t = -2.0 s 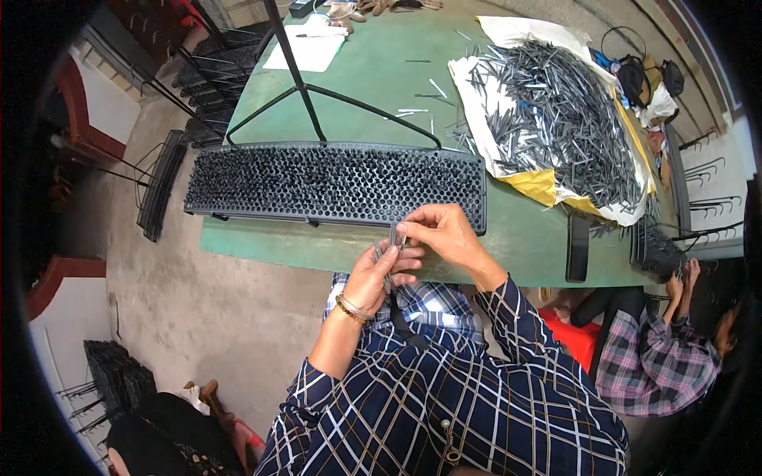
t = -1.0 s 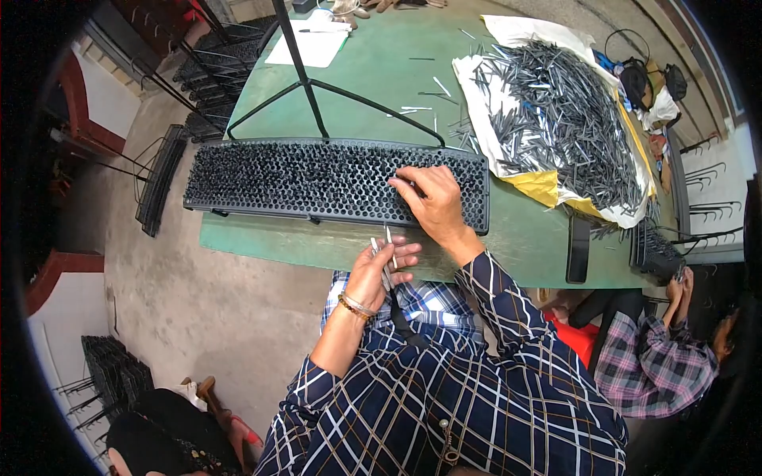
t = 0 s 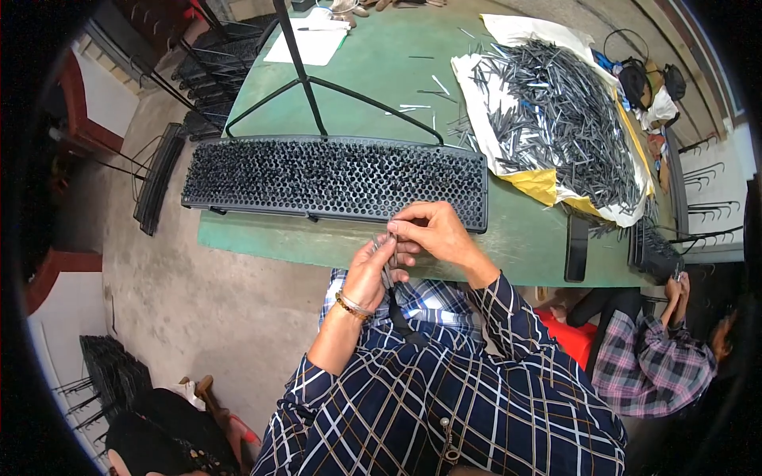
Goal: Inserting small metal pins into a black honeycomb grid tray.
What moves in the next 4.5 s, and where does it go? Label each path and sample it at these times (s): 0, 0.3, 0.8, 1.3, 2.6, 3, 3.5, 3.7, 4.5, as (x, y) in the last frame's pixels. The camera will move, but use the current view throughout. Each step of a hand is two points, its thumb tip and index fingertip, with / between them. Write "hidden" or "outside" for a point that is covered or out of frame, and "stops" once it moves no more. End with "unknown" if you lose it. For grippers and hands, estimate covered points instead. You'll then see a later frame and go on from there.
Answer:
small bunch of metal pins: (386, 253) (384, 251) (386, 253) (386, 253) (384, 255) (386, 255) (380, 261) stops
left hand: (389, 239)/(403, 236) (391, 242)/(404, 238) (393, 245)/(406, 242) (394, 245)/(407, 241) (392, 246)/(405, 241) (393, 245)/(407, 241) (390, 246)/(400, 239) (392, 259)/(397, 248) (390, 264)/(396, 249)
right hand: (392, 228)/(393, 227) (418, 184)/(419, 177) (403, 191)/(406, 180) (403, 193)/(407, 187) (402, 191)/(399, 181) (401, 195)/(401, 187) (395, 204)/(392, 198) (388, 185)/(386, 176) (372, 202)/(372, 189)

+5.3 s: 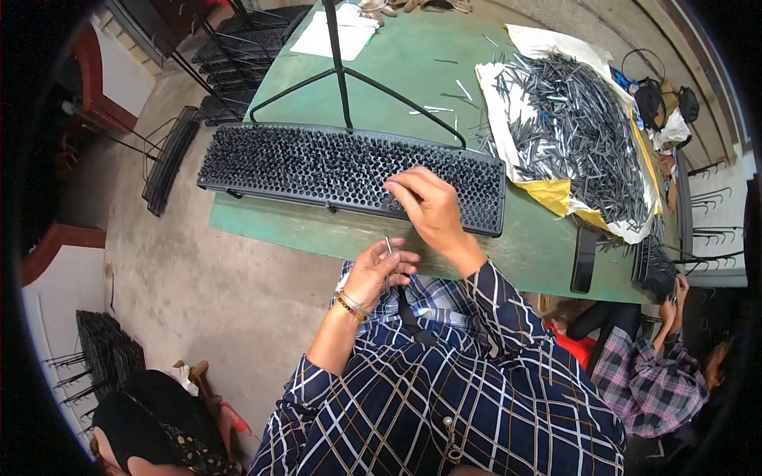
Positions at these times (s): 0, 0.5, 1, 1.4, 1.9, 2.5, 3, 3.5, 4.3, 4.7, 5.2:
small bunch of metal pins: (389, 252) (391, 253) (399, 253) (392, 263) (382, 254) (363, 251) hidden hidden hidden hidden hidden
left hand: (396, 252)/(400, 240) (398, 258)/(407, 241) (404, 255)/(414, 236) (399, 254)/(406, 238) (390, 255)/(386, 224) (362, 242)/(359, 215) (388, 245)/(400, 233) (402, 257)/(409, 244) (419, 238)/(426, 227) (546, 152)/(529, 142) (529, 156)/(503, 132)
right hand: (397, 188)/(395, 183) (380, 197)/(383, 191) (401, 220)/(400, 217) (401, 182)/(402, 177) (398, 198)/(398, 191) (398, 233)/(392, 216) (421, 208)/(421, 199) (417, 187)/(419, 180) (465, 205)/(464, 193) (533, 234)/(536, 227) (520, 234)/(524, 228)

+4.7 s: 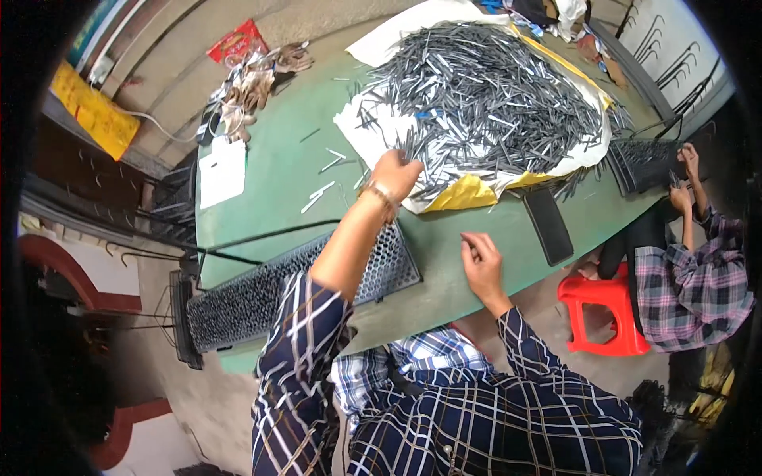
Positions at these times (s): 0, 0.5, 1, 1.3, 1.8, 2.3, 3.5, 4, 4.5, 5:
large bunch of metal pins: hidden hidden hidden hidden (402, 157) (405, 136) (434, 266) (389, 319) (383, 323) (373, 327)
left hand: (423, 167)/(410, 163) (435, 163)/(401, 158) (432, 166)/(414, 158) (422, 162)/(408, 158) (408, 146)/(402, 152) (411, 120)/(414, 122) (446, 273)/(446, 265) (405, 324)/(401, 314) (395, 331)/(397, 321) (381, 326)/(387, 312)
right hand: (471, 244)/(470, 235) (460, 250)/(459, 244) (461, 251)/(459, 244) (458, 252)/(456, 244) (459, 250)/(456, 244) (467, 236)/(464, 227) (443, 236)/(426, 241) (398, 302)/(392, 306) (385, 302)/(385, 300) (351, 253)/(349, 244)

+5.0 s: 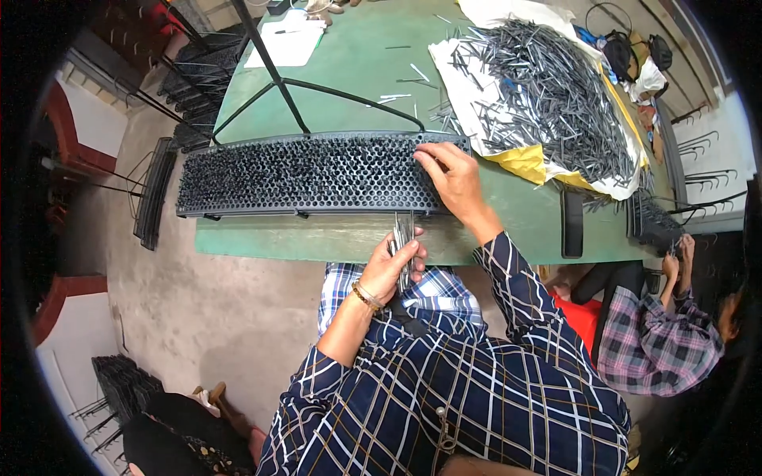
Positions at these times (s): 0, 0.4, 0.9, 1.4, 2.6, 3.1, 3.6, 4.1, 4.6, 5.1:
left hand: (415, 243)/(420, 232) (413, 242)/(418, 232) (414, 241)/(418, 231) (416, 236)/(417, 230) (424, 224)/(428, 218) (423, 231)/(424, 228) unknown
right hand: (424, 156)/(424, 147) (420, 157)/(422, 147) (416, 169)/(418, 159) (432, 183)/(428, 181) (445, 166)/(443, 161) (432, 165)/(434, 157) (438, 178)/(439, 169) (433, 173)/(432, 163) (423, 209)/(423, 205) (452, 161)/(451, 154)

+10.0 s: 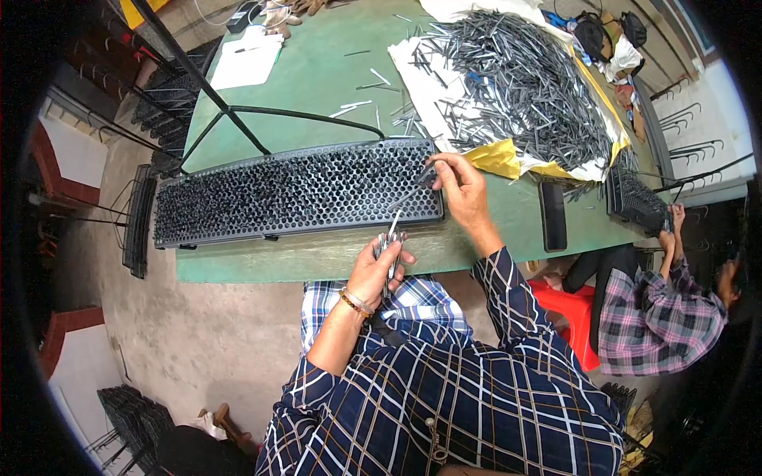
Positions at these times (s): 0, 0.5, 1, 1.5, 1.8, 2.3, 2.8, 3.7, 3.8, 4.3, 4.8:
large bunch of metal pins: (389, 253) (386, 255) (384, 256) (368, 255) (363, 255) (363, 256) (371, 252) (367, 253) stops
right hand: (437, 168)/(432, 162) (423, 180)/(420, 173) (411, 204)/(408, 191) (406, 227)/(401, 216) (378, 183)/(375, 165) (370, 191)/(366, 182) (385, 192)/(384, 189) (373, 217)/(376, 215) (372, 225)/(374, 225) (378, 172)/(378, 172) (357, 194)/(356, 185)

